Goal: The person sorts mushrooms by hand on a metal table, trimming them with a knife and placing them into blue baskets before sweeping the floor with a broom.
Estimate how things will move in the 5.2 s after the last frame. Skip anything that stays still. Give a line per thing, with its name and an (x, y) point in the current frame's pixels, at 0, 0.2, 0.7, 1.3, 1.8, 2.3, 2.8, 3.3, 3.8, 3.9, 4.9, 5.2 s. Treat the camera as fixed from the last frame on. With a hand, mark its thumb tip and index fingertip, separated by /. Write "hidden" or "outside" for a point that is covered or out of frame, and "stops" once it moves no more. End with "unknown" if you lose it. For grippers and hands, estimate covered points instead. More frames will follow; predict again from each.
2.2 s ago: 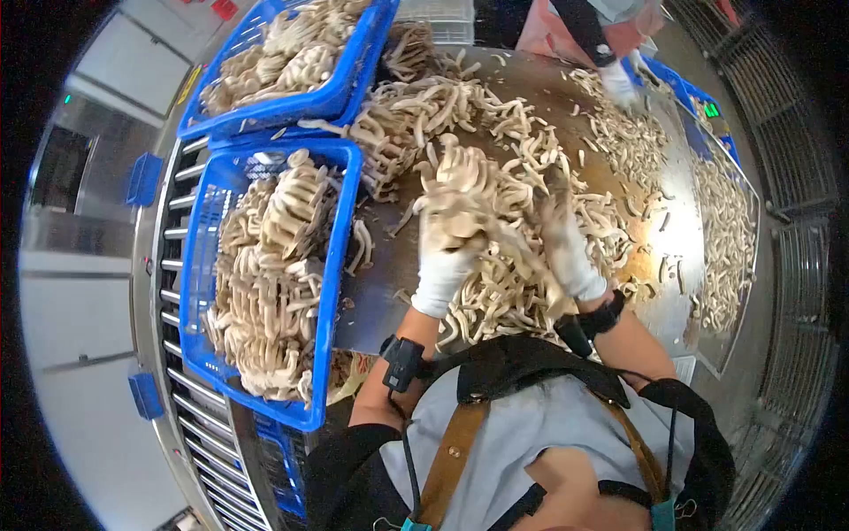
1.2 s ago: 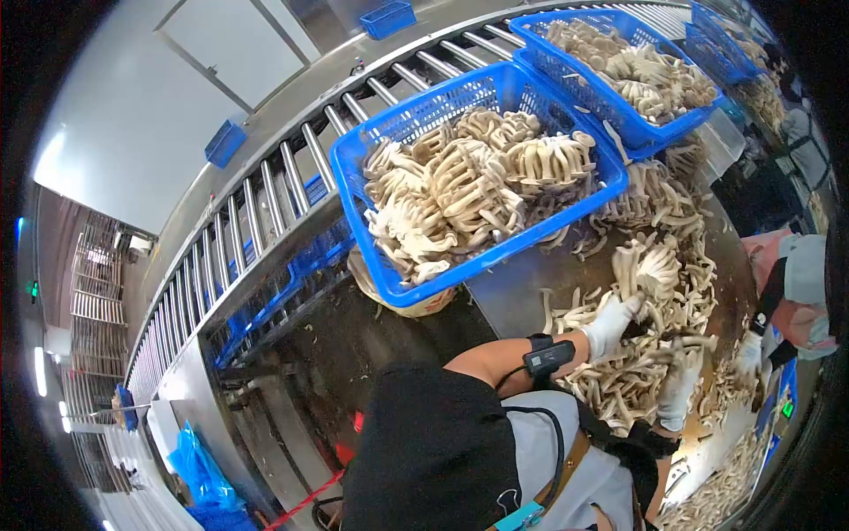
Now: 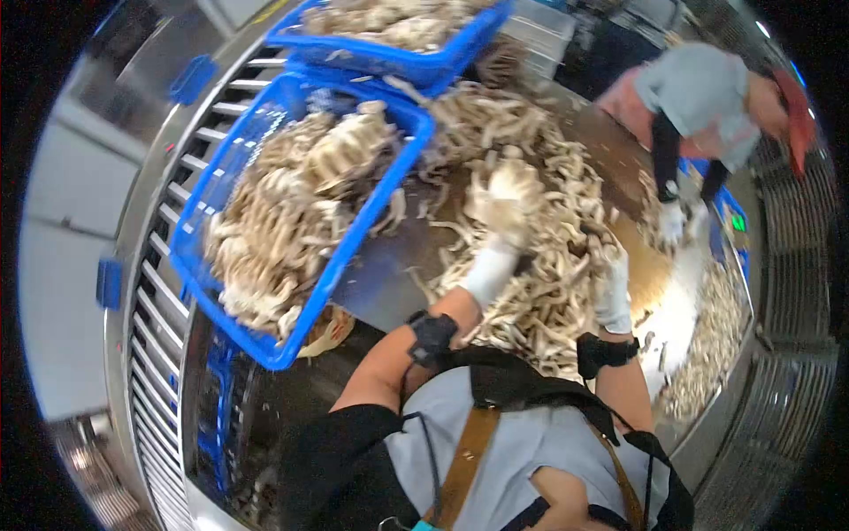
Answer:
small mushroom cluster: (511, 239) (547, 264) (518, 275) hidden hidden hidden hidden hidden hidden hidden hidden hidden
left hand: (528, 243)/(535, 245) (555, 278)/(546, 282) (540, 296)/(539, 288) (501, 221)/(501, 171) (518, 268)/(534, 216) (536, 272)/(542, 252) (505, 234)/(509, 214) (522, 240)/(508, 208) (533, 264)/(525, 224) (523, 253)/(515, 217) (540, 261)/(536, 231) (535, 260)/(534, 246)
right hand: (591, 239)/(582, 228) (565, 268)/(577, 222) (593, 247)/(608, 217) (516, 168)/(519, 160) (521, 256)/(549, 219) (557, 251)/(564, 228) (587, 261)/(597, 242) (565, 259)/(572, 234) (558, 260)/(560, 245) (558, 269)/(562, 252) (559, 260)/(567, 240) (559, 257)/(557, 241)

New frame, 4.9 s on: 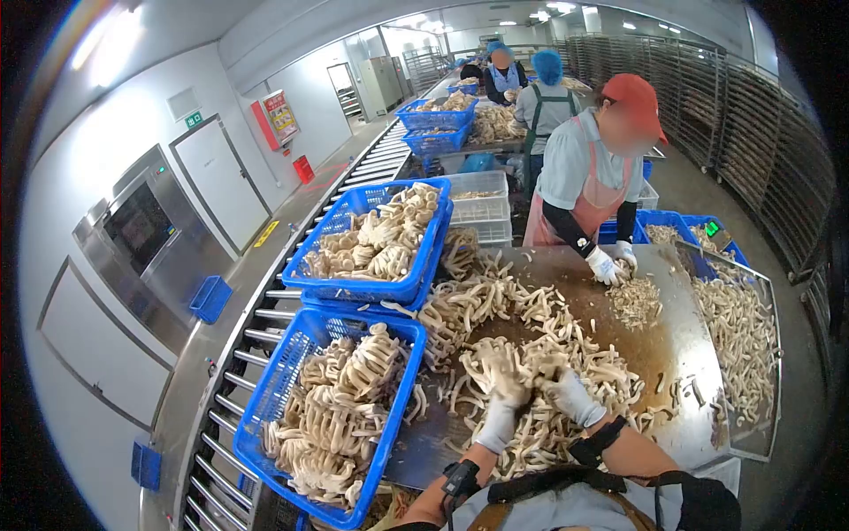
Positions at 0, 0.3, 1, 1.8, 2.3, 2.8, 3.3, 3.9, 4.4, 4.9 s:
white-based mushroom cluster: (487, 358) (487, 358) (487, 358) (487, 358) (487, 358) (487, 358) (519, 347) (529, 352) (553, 344) (528, 368)
pile of loose mushrooms: (557, 392) (557, 392) (557, 392) (557, 392) (572, 379) (593, 355) (599, 362) (611, 370) stops
left hand: (526, 391)/(519, 373) (524, 393)/(522, 384) (516, 389)/(520, 382) (491, 419)/(483, 414) (548, 410)/(539, 380) (538, 396)/(525, 389) (523, 364)/(505, 352) (517, 369)/(512, 352) (550, 408)/(555, 388) (543, 393)/(528, 370)
right hand: (539, 384)/(540, 368) (538, 382)/(533, 372) (546, 380)/(540, 381) (582, 350)/(583, 330) (583, 436)/(572, 433) (579, 398)/(581, 382) (581, 400)/(584, 384) (534, 381)/(544, 349) (549, 389)/(539, 370) (560, 384)/(562, 376)

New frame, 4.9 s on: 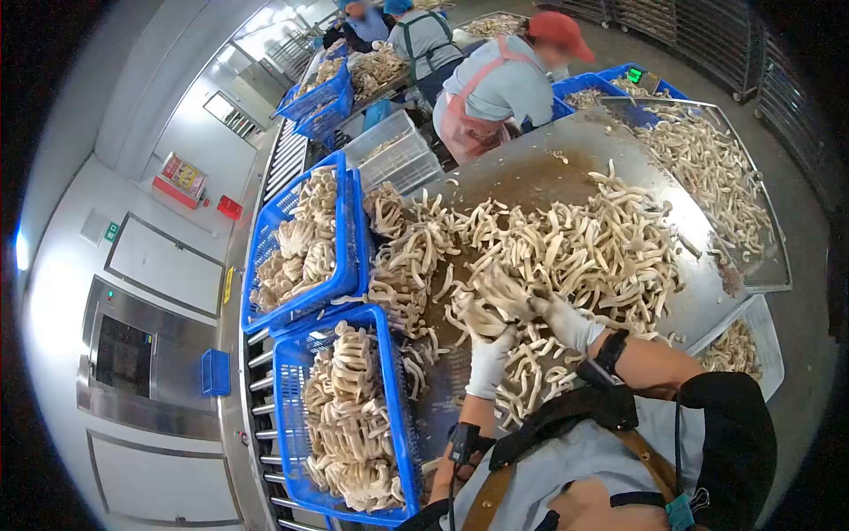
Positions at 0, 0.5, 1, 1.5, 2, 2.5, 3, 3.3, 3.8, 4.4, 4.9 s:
white-based mushroom cluster: (491, 300) (483, 316) (494, 315) (489, 313) (489, 313) (489, 313) (483, 305) (483, 306) (463, 325) (457, 337) (473, 343)
left hand: (511, 326)/(487, 307) (497, 339)/(502, 338) (519, 347)/(525, 337) (520, 357)/(505, 325) (513, 359)/(504, 345) (532, 366)/(506, 347) (474, 332)/(484, 328) (481, 324)/(492, 313) (483, 342)/(479, 327) (489, 347)/(486, 335) (499, 348)/(486, 330)
right hand: (529, 305)/(530, 292) (521, 323)/(515, 313) (524, 335)/(520, 329) (524, 324)/(524, 324) (515, 319)/(511, 299) (564, 356)/(553, 351) (495, 314)/(488, 291) (514, 322)/(508, 298) (502, 320)/(501, 297) (501, 329)/(494, 319) (522, 314)/(507, 307)

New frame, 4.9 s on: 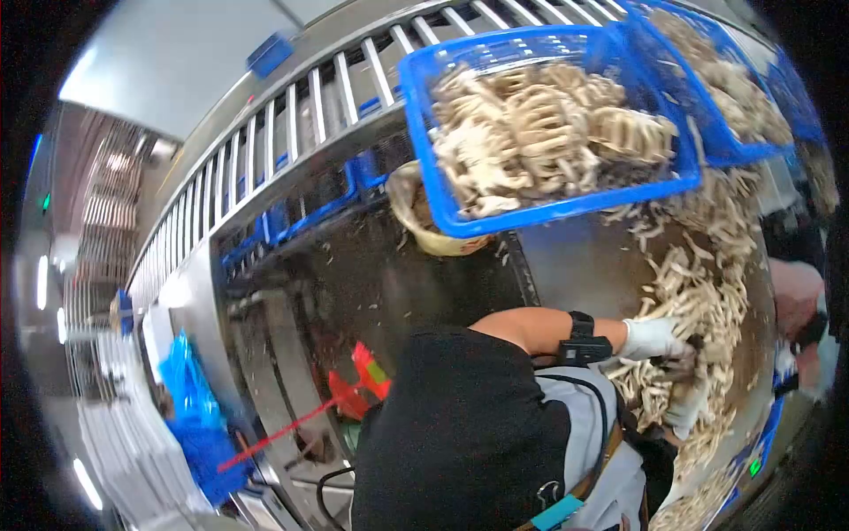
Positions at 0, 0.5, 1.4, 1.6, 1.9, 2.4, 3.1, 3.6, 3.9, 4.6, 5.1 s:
large mushroom cluster: (710, 199) (710, 199) (710, 199) (710, 199) (710, 199) (710, 199) (713, 224) (710, 240) (700, 235) (643, 258) (628, 273)
pile of loose mushrooms: (696, 358) (696, 358) (685, 348) (685, 346) (694, 344) (709, 352) (706, 375) stops
left hand: (685, 350)/(690, 327) (678, 344)/(671, 343) (669, 311)/(660, 313) (658, 314)/(655, 303) (654, 326)/(660, 302) (665, 235)/(653, 200) (697, 243)/(689, 222) (698, 250)/(691, 205) (684, 201)/(682, 210) (619, 223)/(634, 233) (615, 271)/(607, 230)
right hand: (692, 363)/(697, 343) (692, 352)/(700, 333) (706, 355)/(710, 343) (700, 352)/(713, 337) (606, 366)/(612, 348) (702, 344)/(718, 333) (739, 226)/(738, 219) (711, 297)/(719, 299) (730, 273)/(729, 267) (664, 283)/(672, 275) (666, 290)/(669, 275)

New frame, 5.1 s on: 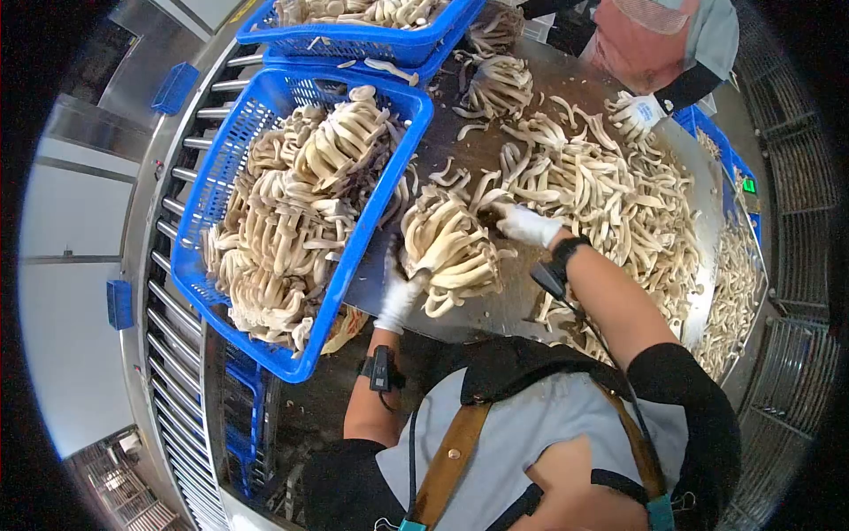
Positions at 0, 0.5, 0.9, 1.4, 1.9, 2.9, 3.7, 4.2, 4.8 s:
wooden-handled cleaver: hidden hidden hidden hidden hidden outside outside (342, 511) (515, 287)
large mushroom cluster: (450, 248) (475, 237) (483, 235) (493, 234) (486, 241) (486, 241) (486, 241) (486, 241) (493, 238)
left hand: (431, 269)/(398, 238) (450, 261)/(425, 232) (464, 263)/(434, 246) (483, 261)/(434, 233) (402, 382)/(376, 363) outside outside (429, 521)/(414, 526) (486, 222)/(450, 183)
right hand: (502, 214)/(494, 196) (534, 272)/(542, 253) (521, 287)/(513, 268) (531, 268)/(522, 256) (521, 346)/(513, 333) (410, 519)/(395, 511) outside outside/(388, 518) (568, 337)/(563, 322)

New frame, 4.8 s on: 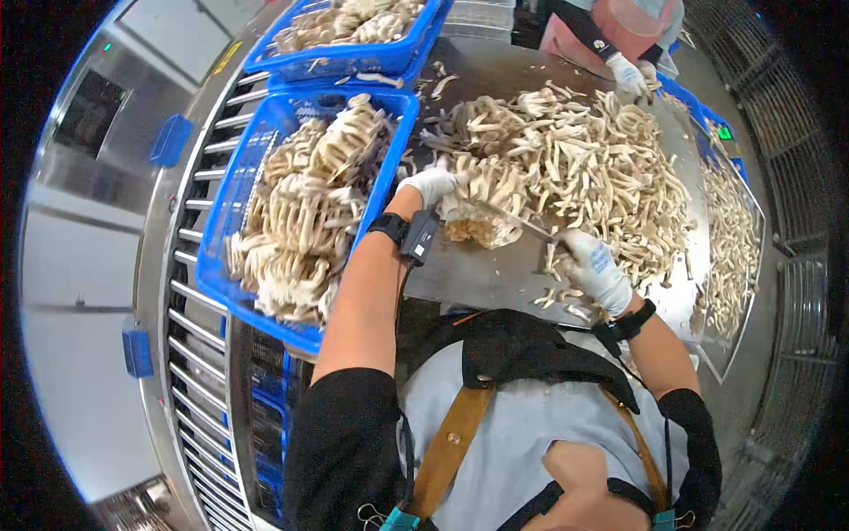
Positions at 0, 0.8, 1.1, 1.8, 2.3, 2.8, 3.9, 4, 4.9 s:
wooden-handled cleaver: (511, 218) (501, 225) (486, 226) (470, 229) (520, 233) (542, 287) (483, 239) (482, 241) (475, 253)
large mushroom cluster: (487, 196) (502, 203) (500, 211) (517, 202) (510, 189) stops
mushroom root trimmings: hidden hidden hidden (472, 269) (483, 267) (488, 250) (455, 253) (453, 258) (478, 275)
left hand: (476, 176)/(442, 159) (484, 194)/(476, 172) (482, 200)/(478, 173) (505, 181)/(491, 161) (472, 264)/(470, 220) (499, 272)/(507, 244) (463, 272)/(452, 225) (451, 282)/(450, 228) (487, 305)/(469, 262)
right hand: (568, 252)/(560, 239) (547, 250)/(539, 240) (530, 253)/(524, 243) (488, 241)/(482, 236) (551, 267)/(552, 255) (569, 318)/(568, 306) (507, 268)/(505, 251) (504, 271)/(504, 254) (504, 287)/(496, 262)

